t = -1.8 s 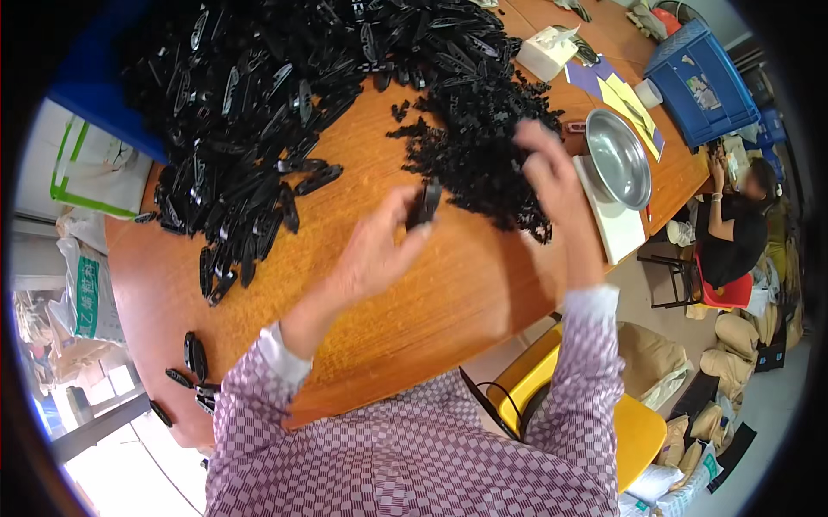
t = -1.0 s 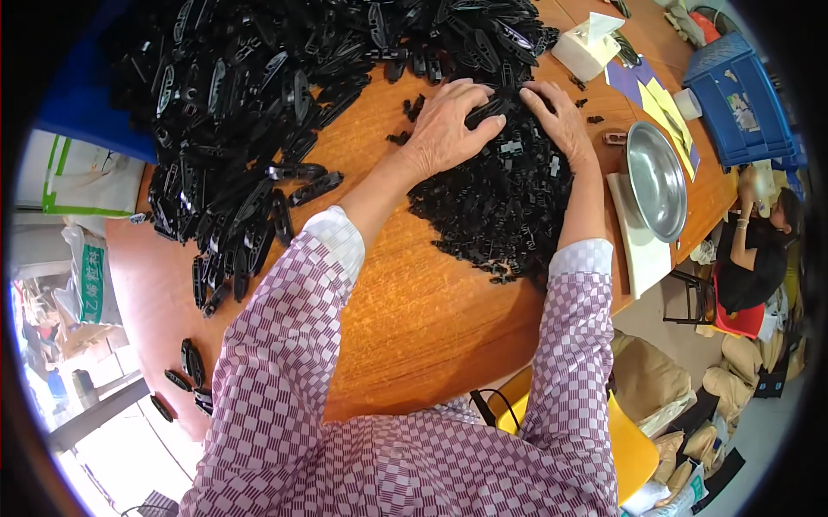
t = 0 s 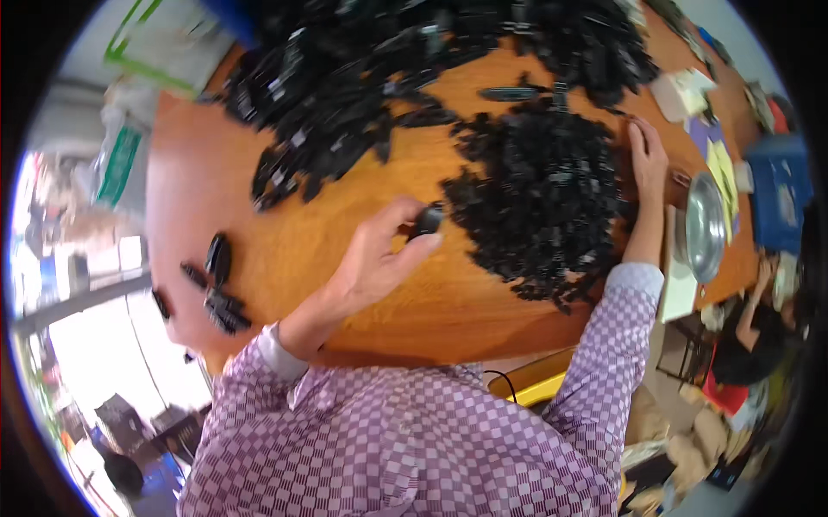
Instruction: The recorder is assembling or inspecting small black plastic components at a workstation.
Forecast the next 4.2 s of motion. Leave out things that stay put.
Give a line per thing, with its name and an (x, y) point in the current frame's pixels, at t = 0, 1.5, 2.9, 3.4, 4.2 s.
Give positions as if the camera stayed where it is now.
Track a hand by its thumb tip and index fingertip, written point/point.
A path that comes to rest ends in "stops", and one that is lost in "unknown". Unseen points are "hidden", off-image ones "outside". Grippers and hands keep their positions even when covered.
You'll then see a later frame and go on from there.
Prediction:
pile of small black plastic parts: (540, 196) (523, 211) stops
oblong black plastic clip: (426, 222) hidden (301, 333) (301, 333) (246, 319)
oblong black plastic clip: hidden (354, 284) (406, 382) (388, 349) (294, 297)
oblong black plastic clip: hidden (348, 281) (383, 360) (375, 350) hidden
small black plastic insert: hidden (440, 269) (433, 352) hidden hidden
left hand: (433, 241)/(432, 223) (370, 276)/(376, 237) (407, 354)/(438, 338) (402, 353)/(417, 306) (320, 293)/(311, 262)
right hand: (634, 126)/(636, 120) (450, 281)/(449, 271) (438, 349)/(432, 351) (414, 339)/(425, 307) (506, 267)/(515, 255)

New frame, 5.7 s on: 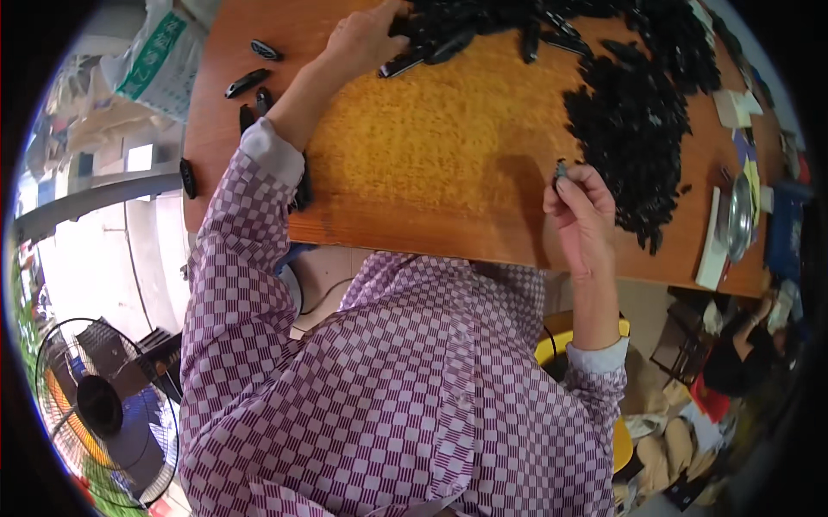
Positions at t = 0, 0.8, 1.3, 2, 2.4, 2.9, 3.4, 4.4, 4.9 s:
oblong black plastic clip: hidden (524, 173) (528, 176) (537, 188) (419, 132) (443, 161) (467, 191) hidden hidden
oblong black plastic clip: (402, 65) (402, 65) (402, 65) (402, 65) (402, 65) (395, 62) (501, 179) (526, 219) (524, 191)
small black plastic insert: (560, 172) (537, 181) (538, 182) hidden hidden hidden hidden hidden hidden
small black plastic insert: hidden hidden hidden hidden hidden (603, 188) (578, 187) hidden hidden
left hand: (394, 51)/(397, 14) (509, 185)/(524, 139) (511, 189)/(524, 145) (533, 220)/(543, 161) (439, 137)/(438, 123) (395, 83)/(377, 70) (515, 195)/(503, 167) (535, 238)/(533, 197) (535, 202)/(528, 187)
right hand: (563, 180)/(567, 175) (544, 194)/(546, 190) (545, 192)/(545, 190) (532, 202)/(535, 175) (589, 204)/(602, 186) (609, 189)/(611, 179) (586, 198)/(586, 182) (547, 215)/(553, 210) (546, 190)/(552, 180)

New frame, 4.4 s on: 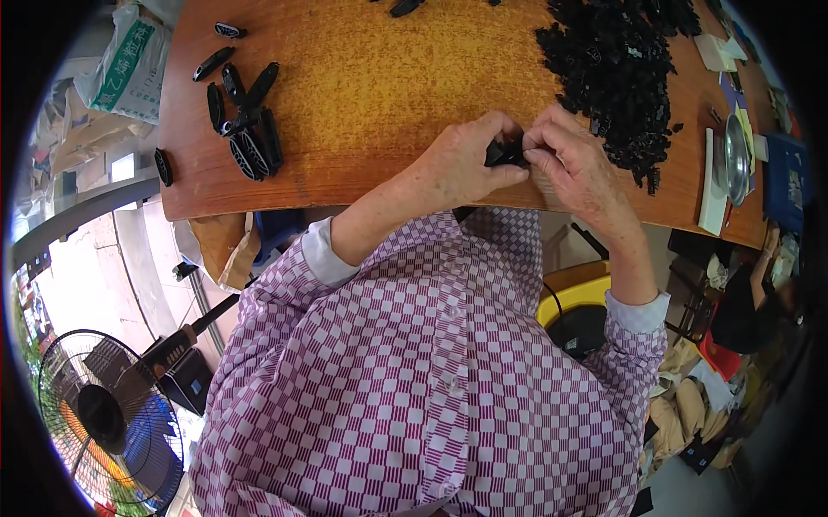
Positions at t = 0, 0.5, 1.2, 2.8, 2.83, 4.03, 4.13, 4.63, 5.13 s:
oblong black plastic clip: hidden hidden (480, 120) (474, 161) (471, 159) hidden hidden hidden hidden
oblong black plastic clip: (505, 153) (499, 126) (524, 91) (503, 134) (501, 136) (244, 44) stops
oblong black plastic clip: hidden hidden hidden hidden hidden (473, 69) (492, 87) (512, 116) (519, 112)
small black plastic insert: hidden hidden hidden hidden hidden (574, 108) (570, 107) (534, 127) hidden
left hand: (520, 179)/(513, 137) (516, 142)/(506, 128) (516, 133)/(501, 117) (501, 171)/(510, 106) (496, 169)/(506, 106) (471, 65)/(468, 60) (488, 84)/(491, 76) (507, 123)/(514, 93) (510, 132)/(511, 88)
right hand: (530, 152)/(536, 146) (526, 128)/(531, 117) (527, 120)/(528, 111) (497, 150)/(500, 125) (494, 154)/(497, 129) (590, 118)/(588, 107) (587, 121)/(584, 111) (547, 132)/(545, 125) (541, 127)/(541, 126)

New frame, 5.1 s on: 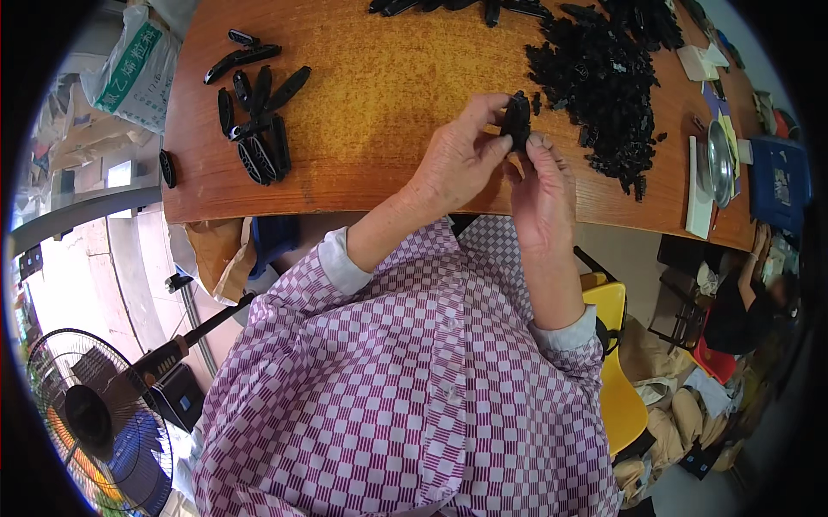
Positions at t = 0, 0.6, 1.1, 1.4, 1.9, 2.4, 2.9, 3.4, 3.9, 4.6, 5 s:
oblong black plastic clip: (516, 124) (511, 133) (460, 111) (427, 99) (373, 83) stops
oblong black plastic clip: (492, 12) (492, 12) (492, 12) (492, 36) (491, 82) (505, 115) (517, 150) (520, 131) (509, 126) (463, 69) (463, 69)
small black plastic insert: hidden hidden hidden (553, 105) (557, 127) (530, 137) hidden hidden hidden hidden hidden
left hand: (507, 144)/(508, 104) (504, 161)/(516, 102) (482, 82)/(460, 71) (485, 13)/(472, 0) (501, 101)/(489, 82) (515, 149)/(498, 105) (512, 175)/(517, 124) (508, 162)/(514, 112) (498, 148)/(520, 119) (517, 21)/(511, 5) (532, 73)/(519, 57)
right hand: (535, 139)/(535, 138) (507, 142)/(509, 121) (538, 120)/(550, 113) (556, 105)/(558, 104) (567, 139)/(567, 126) (537, 142)/(534, 135) (535, 166)/(535, 155) (516, 144)/(519, 117) (527, 148)/(525, 133) (559, 119)/(562, 101) (573, 101)/(574, 98)

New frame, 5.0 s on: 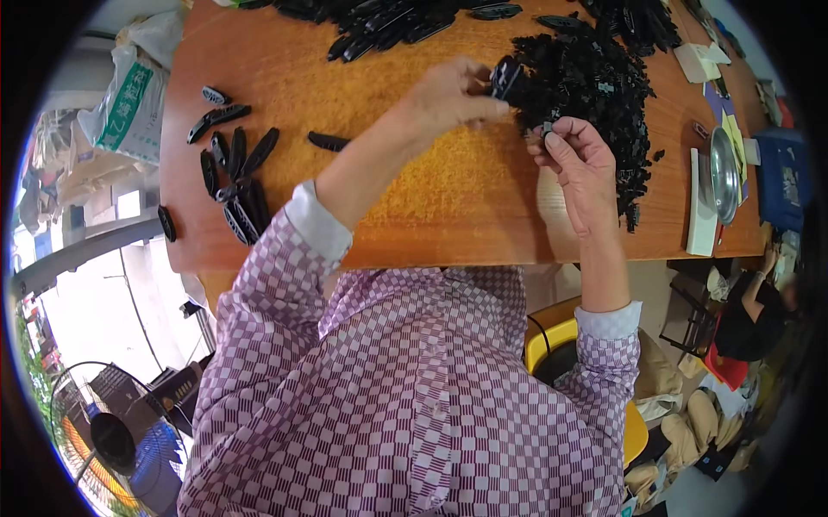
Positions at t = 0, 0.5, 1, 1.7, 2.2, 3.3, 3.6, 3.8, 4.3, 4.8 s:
oblong black plastic clip: (424, 113) (424, 113) (424, 113) (424, 113) (350, 119) (303, 174) stops
oblong black plastic clip: (503, 80) (488, 161) (488, 174) (508, 176) hidden (323, 105) stops
oblong black plastic clip: hidden hidden hidden hidden (494, 11) (486, 110) (498, 214) (491, 250) (488, 261) (486, 184)
small black plastic insert: (547, 131) (523, 165) (502, 176) hidden hidden hidden hidden hidden hidden hidden
small black plastic insert: hidden hidden hidden hidden hidden (555, 187) (536, 200) (515, 225) hidden hidden
left hand: (503, 106)/(490, 86) (506, 187)/(488, 146) (496, 188)/(489, 134) (498, 196)/(516, 142) (412, 138)/(419, 124) (485, 101)/(485, 100) (491, 180)/(508, 189) (496, 203)/(514, 211) (495, 239)/(511, 227) (484, 213)/(499, 154)
right hand: (548, 134)/(550, 129) (523, 175)/(525, 165) (505, 182)/(506, 176) (504, 184)/(509, 162) (522, 134)/(532, 122) (560, 201)/(563, 202) (552, 208)/(553, 201) (534, 217)/(529, 216) (521, 226)/(515, 224) (483, 194)/(493, 159)

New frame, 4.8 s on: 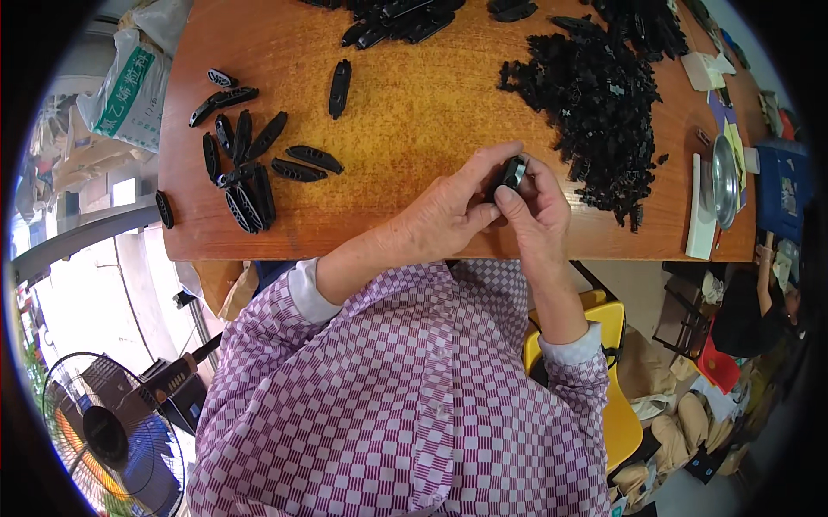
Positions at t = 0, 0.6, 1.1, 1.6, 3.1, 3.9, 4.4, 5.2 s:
oblong black plastic clip: (508, 178) (396, 150) stops
oblong black plastic clip: (516, 13) (516, 13) (521, 55) (523, 111) (495, 153) (379, 120) stops
oblong black plastic clip: hidden hidden hidden hidden hidden hidden (475, 41) (514, 203)
small black plastic insert: hidden hidden (555, 101) (573, 156) hidden hidden hidden hidden
left hand: (497, 209)/(516, 150) (489, 107)/(485, 98) (528, 26)/(524, 12) (516, 116)/(510, 112) (484, 179)/(506, 128) (446, 14)/outside (478, 40)/(471, 32) (512, 186)/(522, 184)
right hand: (498, 189)/(508, 156) (517, 108)/(518, 91) (553, 95)/(559, 91) (580, 162)/(577, 150) (493, 166)/(502, 133) (515, 75)/(523, 70) (575, 117)/(573, 104) (541, 222)/(541, 213)

